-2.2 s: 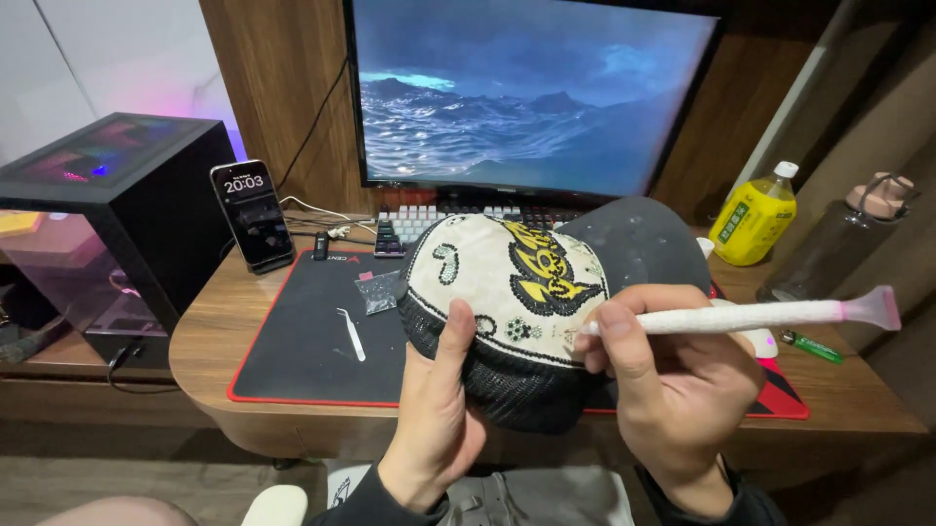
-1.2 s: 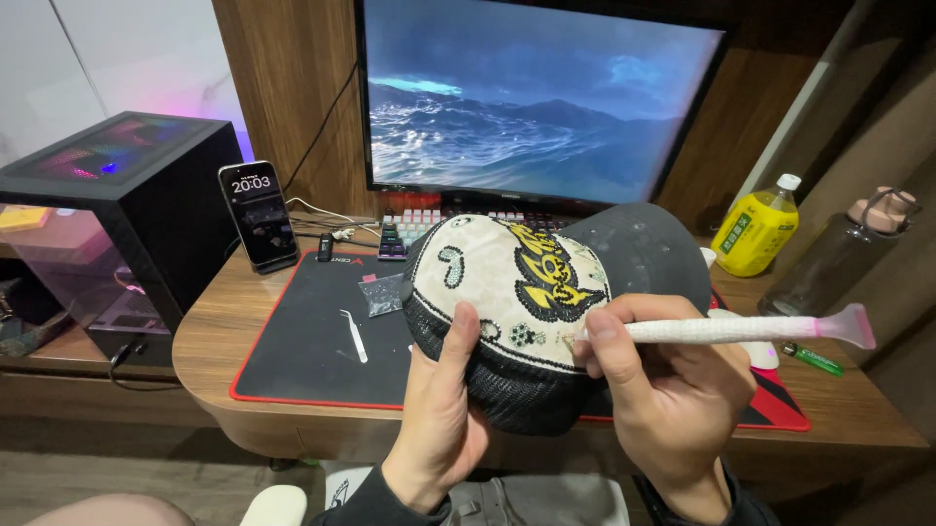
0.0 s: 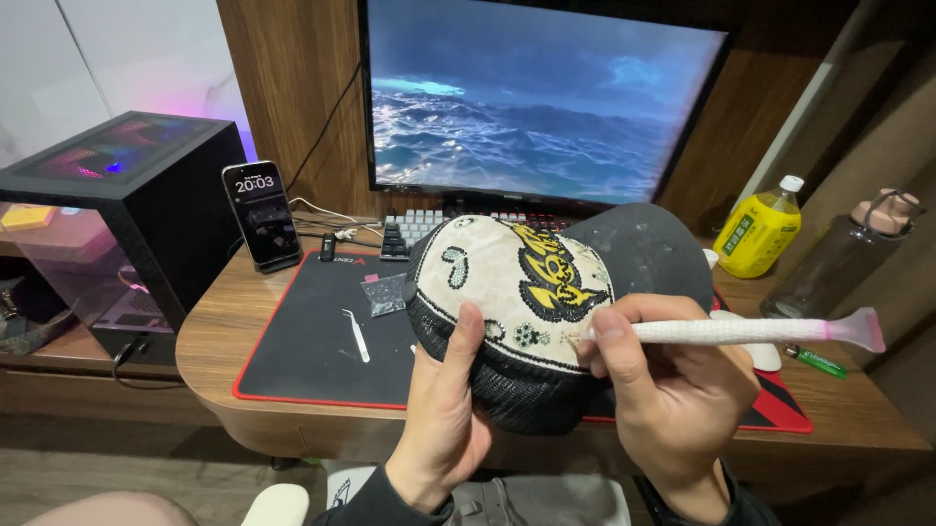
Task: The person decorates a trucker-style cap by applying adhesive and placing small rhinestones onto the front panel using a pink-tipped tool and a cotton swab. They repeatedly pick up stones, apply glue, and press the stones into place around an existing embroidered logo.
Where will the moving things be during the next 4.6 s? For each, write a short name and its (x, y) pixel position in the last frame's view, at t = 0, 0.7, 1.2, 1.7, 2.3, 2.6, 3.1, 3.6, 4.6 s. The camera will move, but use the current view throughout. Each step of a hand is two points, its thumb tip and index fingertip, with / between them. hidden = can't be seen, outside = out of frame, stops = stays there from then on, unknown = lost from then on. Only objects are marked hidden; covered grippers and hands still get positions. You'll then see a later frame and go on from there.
white pink-tipped rhinestone pen: (731, 332) (711, 313) (712, 325) (715, 328) (719, 317) (719, 302) stops

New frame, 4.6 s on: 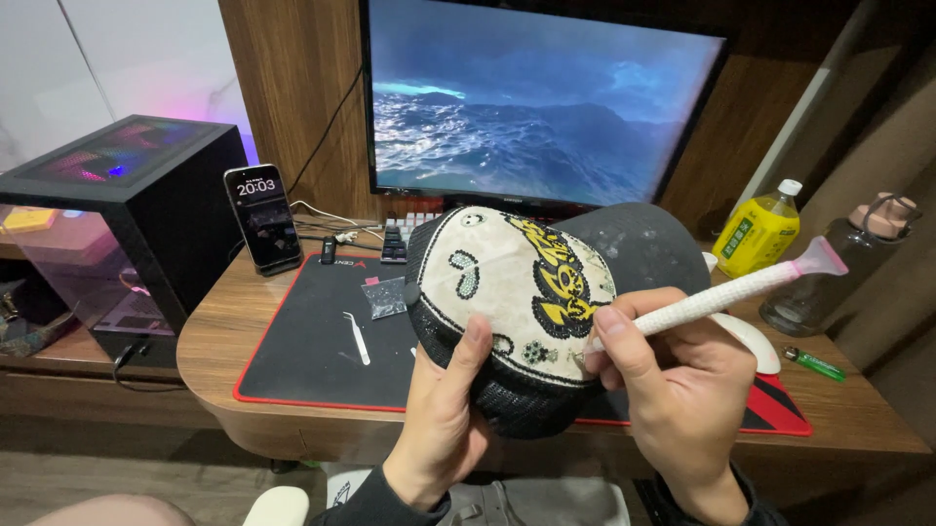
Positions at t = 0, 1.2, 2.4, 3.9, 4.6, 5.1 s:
black and cream trucker cap with yellow logo: (547, 308) (550, 301) (549, 298) (297, 183) (310, 188) (320, 191)
white pink-tipped rhinestone pen: (717, 300) (734, 366) (683, 342) (480, 287) (495, 284) (492, 284)
left hand: (480, 322)/(486, 269) (449, 304)/(481, 265) (456, 308)/(483, 261) (207, 216)/(249, 161) (221, 216)/(262, 166) (233, 216)/(276, 168)
right hand: (610, 310)/(601, 334) (593, 343)/(594, 352) (569, 337)/(568, 344) (449, 300)/(457, 303) (471, 296)/(476, 302) (468, 298)/(475, 304)

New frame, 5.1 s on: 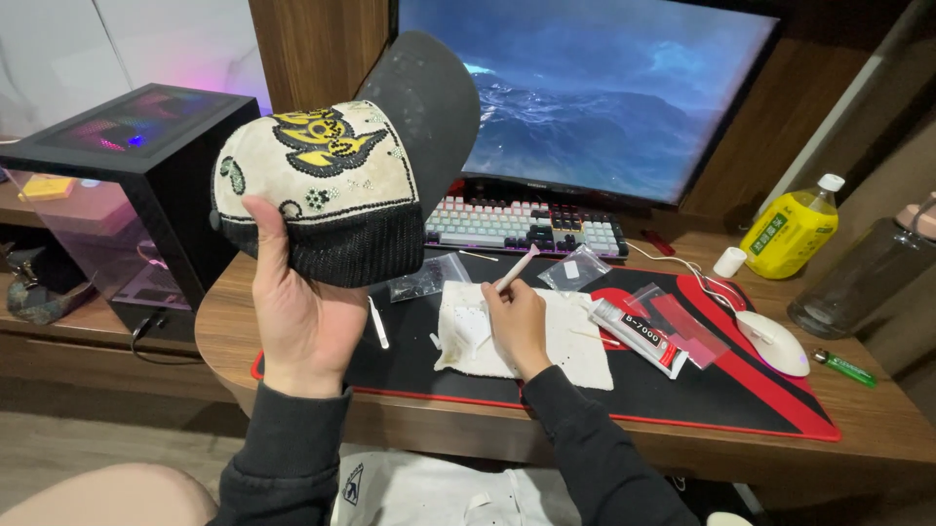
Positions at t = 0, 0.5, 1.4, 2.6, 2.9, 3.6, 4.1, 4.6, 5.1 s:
black and cream trucker cap with yellow logo: (345, 172) (356, 177) (544, 258) (573, 263) (573, 263) (562, 270) (525, 289) (487, 342) (483, 375)
white pink-tipped rhinestone pen: (512, 275) (521, 273) (742, 323) (758, 367) (754, 364) (902, 392) (700, 253) (623, 274) (568, 311)
left hand: (254, 197)/(300, 146) (264, 198)/(315, 148) (453, 270)/(483, 225) (469, 289)/(506, 237) (470, 289)/(505, 235) (457, 274)/(486, 231) (436, 254)/(463, 236) (445, 267)/(443, 263) (468, 299)/(459, 294)
right hand: (487, 287)/(493, 294) (493, 280)/(495, 289) (639, 300)/(631, 312) (629, 318)/(624, 323) (628, 318)/(623, 323) (851, 305)/(831, 275) (663, 222)/(642, 221) (574, 267)/(566, 276) (526, 296)/(515, 301)

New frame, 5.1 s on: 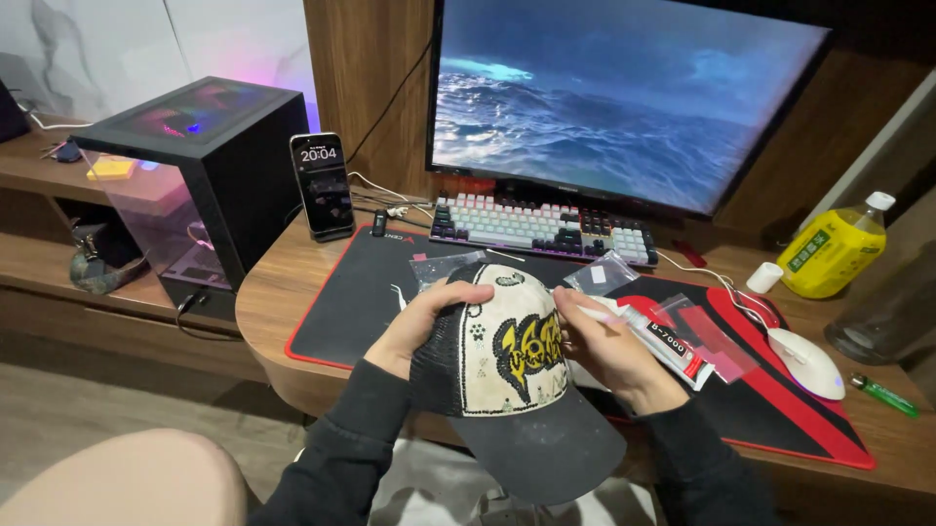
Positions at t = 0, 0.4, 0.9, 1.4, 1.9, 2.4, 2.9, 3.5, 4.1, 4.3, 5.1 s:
black and cream trucker cap with yellow logo: (512, 373) (533, 374) (560, 377) (564, 377) (571, 390) (567, 403) (430, 216) (429, 204) (336, 253) (311, 276) (331, 288)
white pink-tipped rhinestone pen: (600, 316) (622, 316) (647, 299) (642, 303) (642, 304) (642, 307) (639, 324) (596, 360) stops
B-7000 glue tube: (665, 345) (665, 345) (665, 345) (665, 345) (665, 345) (665, 345) (650, 335) (641, 329) (587, 320) (535, 350) (514, 363)
left hand: (503, 295)/(493, 290) (492, 299)/(488, 294) (510, 281)/(519, 304) (516, 282)/(527, 305) (530, 293)/(543, 321) (546, 334)/(552, 349) (360, 187)/(388, 181) (372, 196)/(406, 172) (276, 204)/(294, 205) (256, 224)/(261, 233) (451, 376)/(440, 360)
right hand: (558, 298)/(546, 302) (557, 275)/(555, 269) (598, 274)/(598, 282) (584, 279)/(580, 289) (587, 282)/(580, 293) (568, 318)/(576, 290) (609, 313)/(607, 294) (631, 345)/(640, 312) (586, 342)/(571, 301) (533, 371)/(523, 325) (522, 379)/(502, 347)

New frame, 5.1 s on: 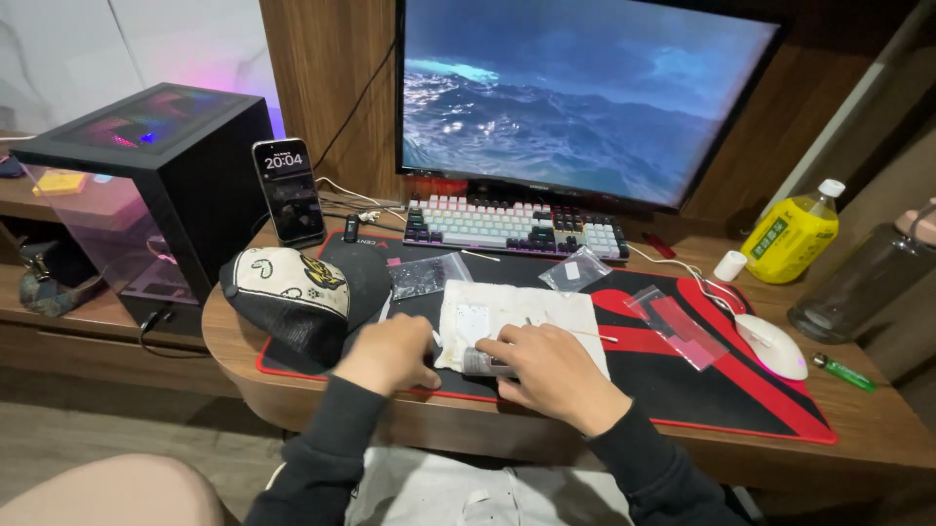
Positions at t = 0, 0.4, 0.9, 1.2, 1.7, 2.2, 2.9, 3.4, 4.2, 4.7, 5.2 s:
black and cream trucker cap with yellow logo: (304, 297) (304, 297) (304, 297) (304, 297) (304, 297) (306, 297) (309, 295) (341, 217) (551, 276) (565, 281) (578, 298)
B-7000 glue tube: (494, 362) (489, 361) (489, 357) (544, 326) (591, 315) (632, 316) (632, 310) (646, 263) (810, 430) (835, 443) (808, 465)
left hand: (432, 379)/(421, 363) (449, 370)/(437, 361) (448, 359)/(428, 367) (444, 357)/(427, 366) (171, 212)/(175, 217) (185, 264)/(236, 256) (229, 243)/(268, 247) (273, 210)/(311, 185) (488, 279)/(541, 265) (499, 291)/(543, 264) (516, 300)/(550, 274)
right hand: (504, 377)/(483, 346) (502, 375)/(482, 346) (505, 372)/(485, 344) (545, 345)/(527, 307) (592, 343)/(575, 282) (646, 336)/(594, 312) (652, 298)/(620, 221) (628, 318)/(694, 173) (644, 383)/(672, 318) (722, 406)/(742, 350) (679, 419)/(727, 368)

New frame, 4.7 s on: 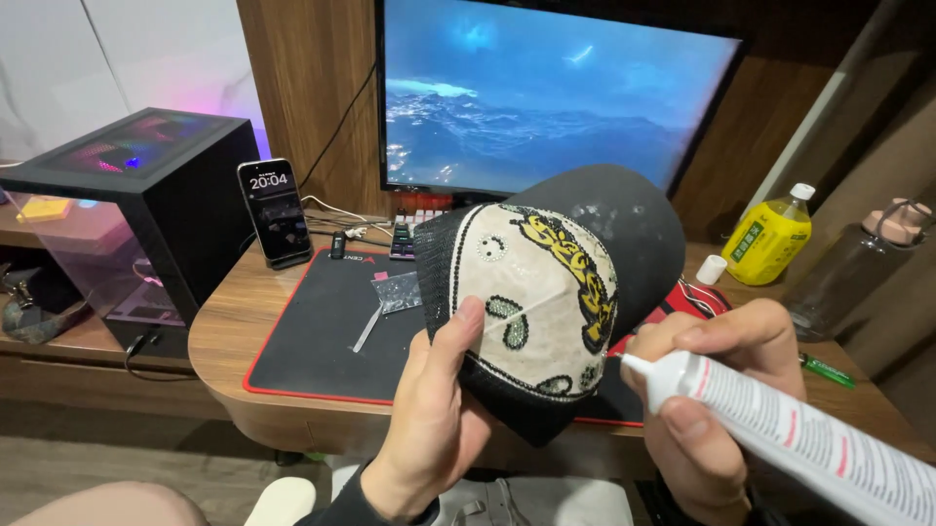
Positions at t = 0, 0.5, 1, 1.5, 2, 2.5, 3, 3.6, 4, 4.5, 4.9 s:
black and cream trucker cap with yellow logo: (541, 292) (555, 308) (554, 312) (553, 312) (558, 316) stops
B-7000 glue tube: (790, 438) (765, 461) (784, 455) (748, 468) (755, 462) (745, 462) (740, 462) (740, 459) (740, 461) (733, 463) (731, 464)
left hand: (473, 304)/(517, 276) (490, 312)/(525, 285) (494, 316)/(528, 293) (492, 314)/(528, 294) (493, 317)/(530, 295) (494, 317)/(535, 301) (494, 316)/(534, 307) (496, 319)/(534, 311) stops
right hand: (681, 406)/(700, 352) (642, 421)/(684, 370) (661, 414)/(695, 364) (615, 436)/(661, 380) (626, 425)/(657, 374) (615, 426)/(656, 374) (611, 430)/(648, 374) (613, 426)/(653, 372) (612, 423)/(653, 372) (607, 426)/(647, 376) (604, 426)/(645, 375)

